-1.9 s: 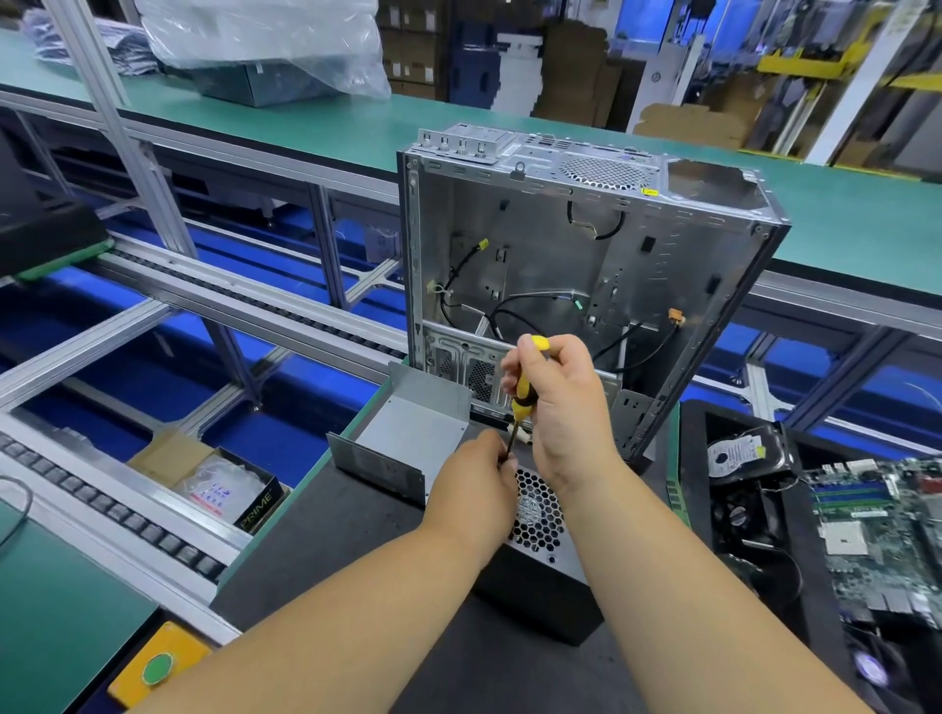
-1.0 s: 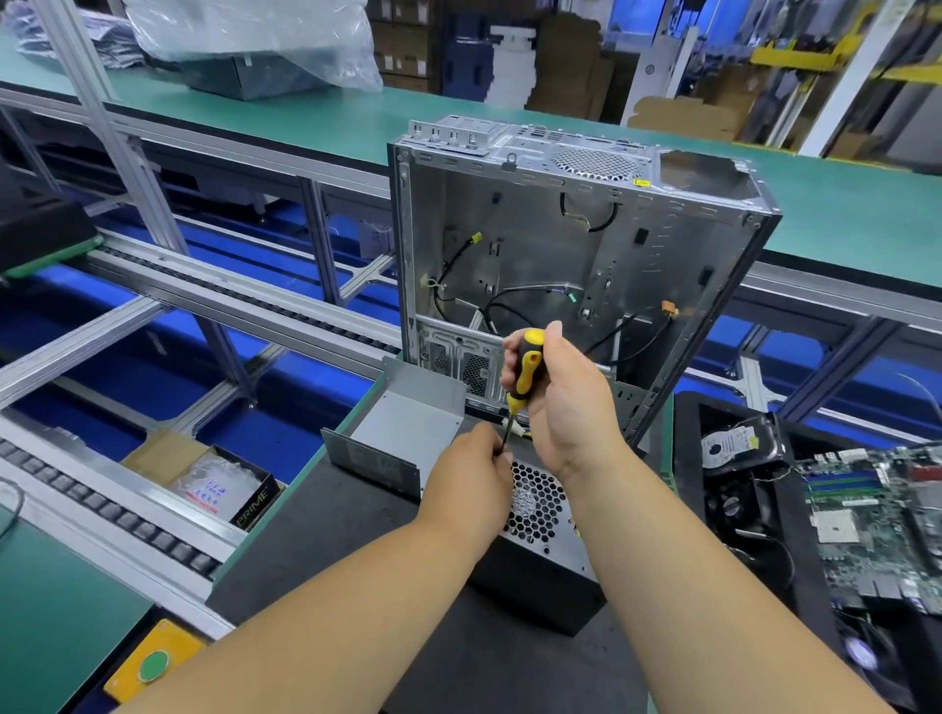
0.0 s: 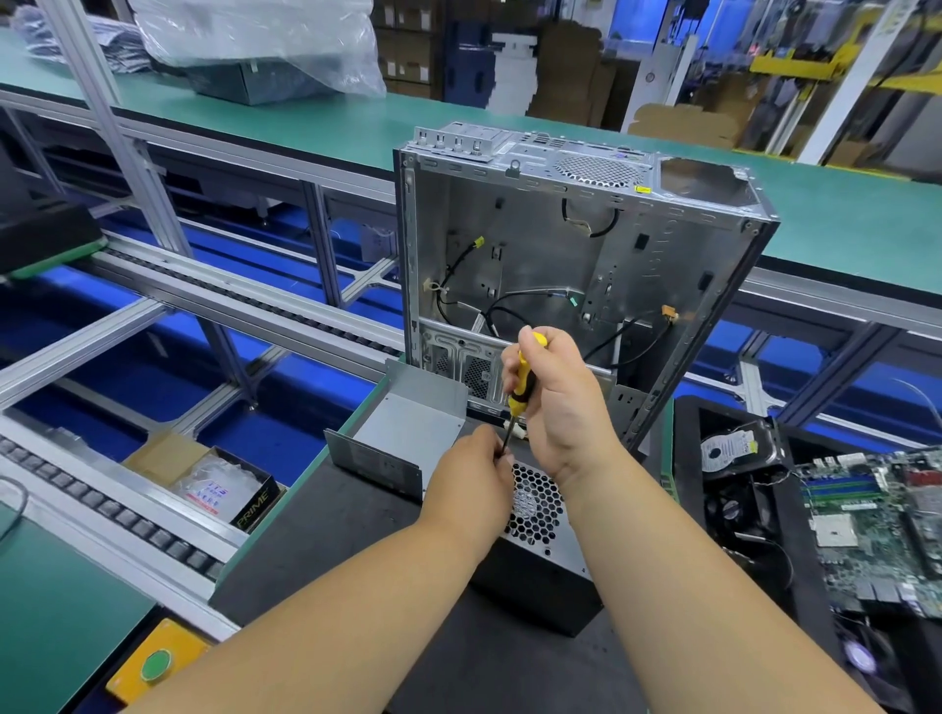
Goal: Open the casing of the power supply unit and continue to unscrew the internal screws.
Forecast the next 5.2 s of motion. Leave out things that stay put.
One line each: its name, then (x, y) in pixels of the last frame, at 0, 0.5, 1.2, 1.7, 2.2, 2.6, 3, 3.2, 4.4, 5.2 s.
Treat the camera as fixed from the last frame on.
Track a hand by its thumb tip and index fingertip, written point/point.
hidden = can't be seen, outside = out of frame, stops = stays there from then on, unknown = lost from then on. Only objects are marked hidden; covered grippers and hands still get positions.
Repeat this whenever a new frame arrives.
right hand: (521, 329)/(519, 342) (543, 329)/(489, 340) (550, 324)/(489, 338) (543, 330)/(498, 347) (539, 340)/(531, 350) (556, 334)/(517, 351) (544, 334)/(533, 353) (546, 335)/(524, 352) (529, 338)/(516, 354) (531, 341)/(512, 356)

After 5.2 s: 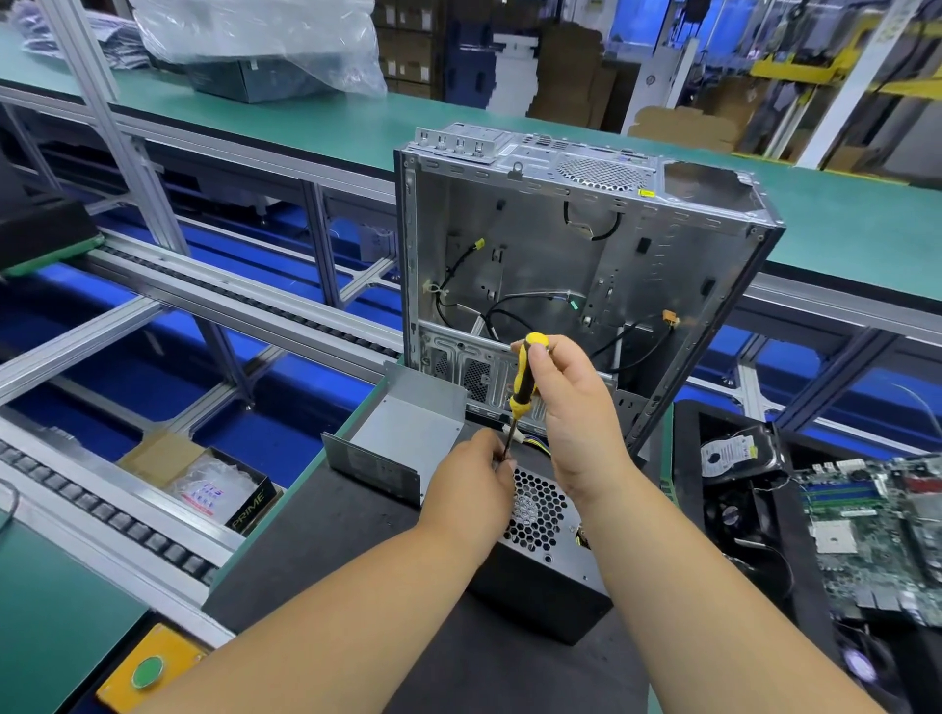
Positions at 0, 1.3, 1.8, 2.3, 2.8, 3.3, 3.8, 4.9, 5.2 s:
right hand: (532, 346)/(512, 361) (497, 367)/(517, 344) (513, 369)/(514, 338) (506, 367)/(529, 341) (494, 379)/(508, 345) (509, 376)/(524, 342) (504, 373)/(532, 352) (517, 376)/(534, 341) (536, 378)/(533, 341)

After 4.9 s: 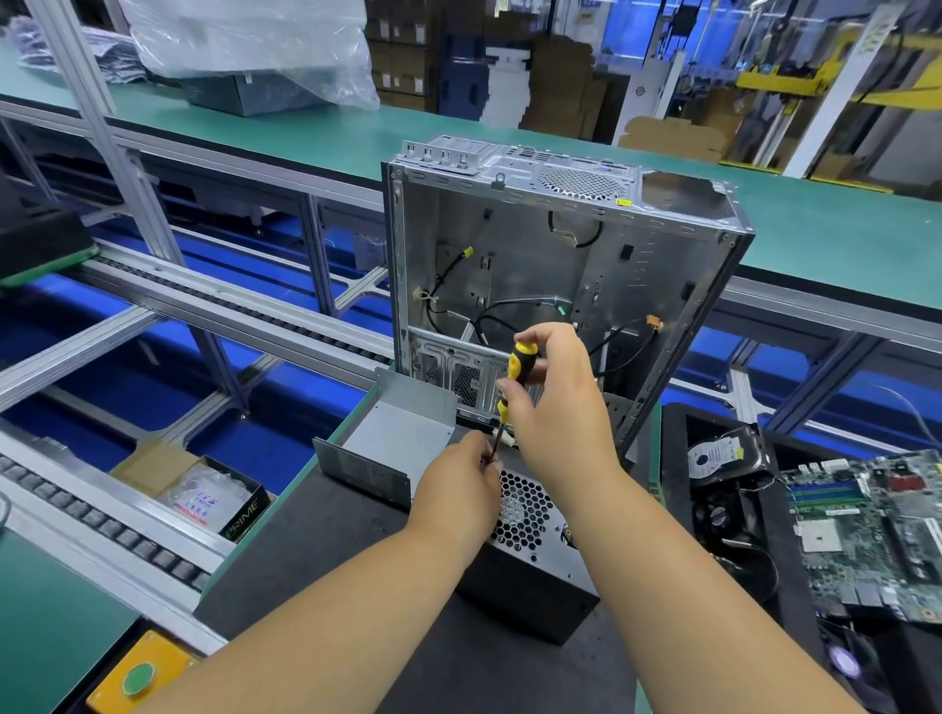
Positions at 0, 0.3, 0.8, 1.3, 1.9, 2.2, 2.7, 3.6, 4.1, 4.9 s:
yellow and black screwdriver: (511, 389) (514, 387) (526, 391) (531, 390) (546, 414) (585, 428) (661, 471) outside (941, 667) (646, 492)
left hand: (490, 456)/(488, 462) (492, 454)/(486, 463) (499, 462)/(490, 465) (501, 464)/(491, 465) (502, 460)/(492, 465) (500, 463)/(487, 465) (516, 434)/(510, 447) outside outside (539, 506)/(547, 494)
right hand: (502, 379)/(517, 345) (521, 380)/(517, 345) (510, 380)/(541, 346) (526, 382)/(537, 347) (555, 389)/(584, 398) (598, 411)/(624, 430) (681, 477)/(666, 478) outside (936, 678)/(928, 657) (653, 507)/(657, 496)

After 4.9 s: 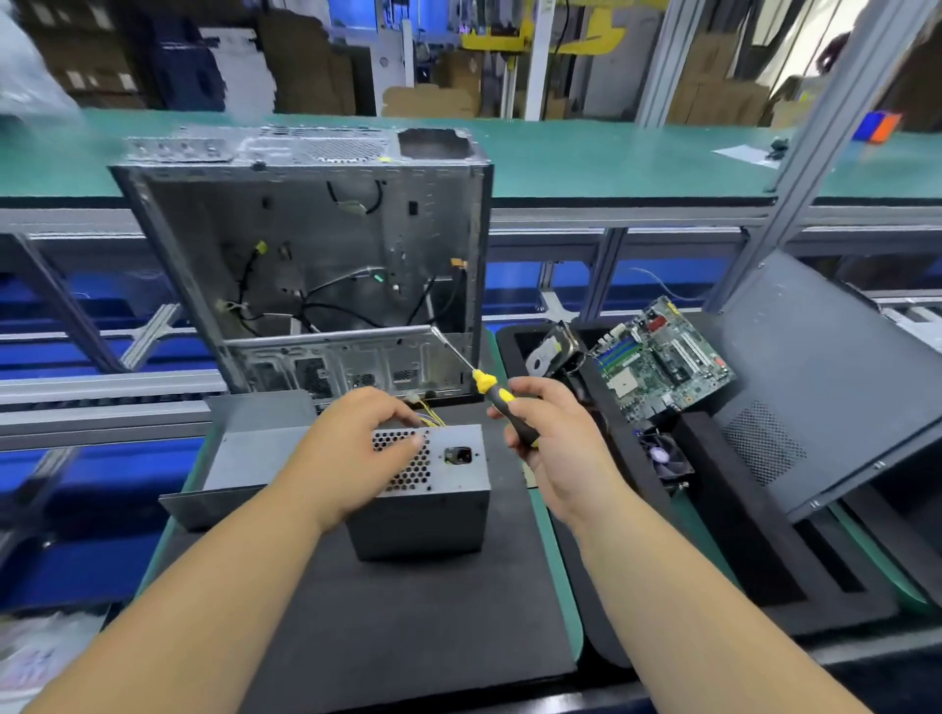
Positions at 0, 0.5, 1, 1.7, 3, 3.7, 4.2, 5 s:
yellow and black screwdriver: (492, 389) (410, 395) (387, 414) (379, 428) (345, 417) (335, 420) (341, 414) (327, 415)
left hand: (418, 441)/(420, 427) (362, 505)/(351, 483) (361, 509)/(348, 492) (362, 500)/(352, 496) (368, 493)/(358, 481) (370, 492)/(356, 488) (368, 493)/(356, 491) (368, 492)/(356, 483)
right hand: (500, 397)/(501, 388) (420, 385)/(421, 388) (382, 382)/(405, 409) (368, 395)/(393, 416) (351, 369)/(343, 368) (339, 362)/(340, 388) (366, 347)/(315, 376) (348, 345)/(309, 372)

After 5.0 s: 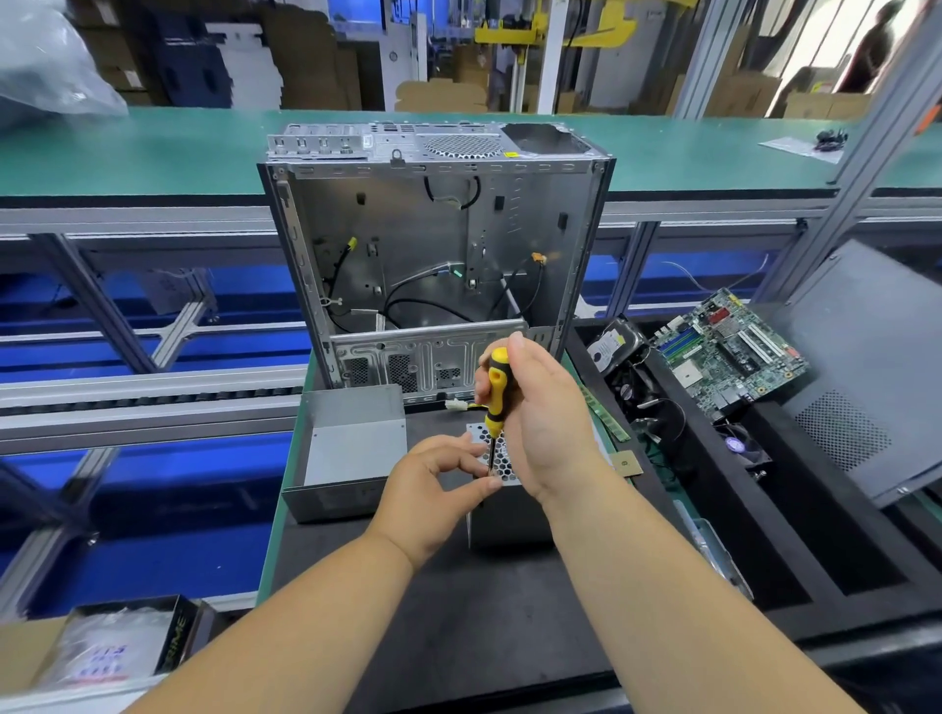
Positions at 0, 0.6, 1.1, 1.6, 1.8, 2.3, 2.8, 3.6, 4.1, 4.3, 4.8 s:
right hand: (510, 337)/(480, 364) (500, 337)/(497, 371) (534, 325)/(486, 368) (511, 337)/(497, 365) (519, 337)/(478, 365) (495, 348)/(488, 373) (512, 339)/(473, 373) (519, 335)/(475, 375) (520, 343)/(498, 366) (518, 340)/(471, 370) (499, 352)/(474, 370)

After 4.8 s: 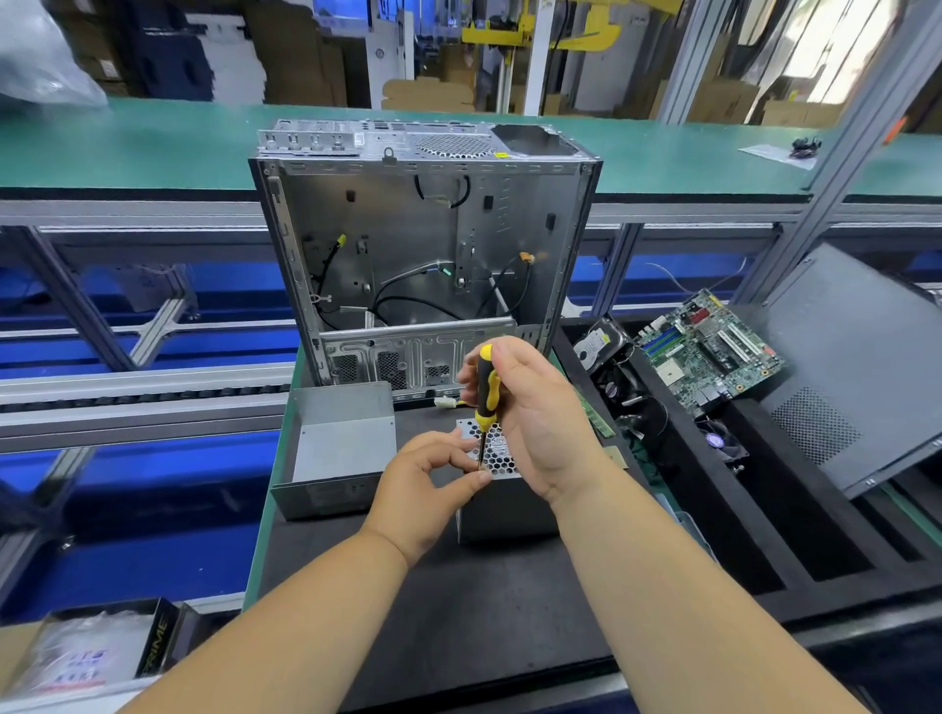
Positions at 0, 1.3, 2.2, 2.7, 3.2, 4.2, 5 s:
right hand: (491, 348)/(466, 365) (493, 349)/(476, 368) (484, 343)/(471, 367) (490, 341)/(470, 364) (494, 330)/(453, 370) (503, 330)/(467, 371) (507, 324)/(476, 364)

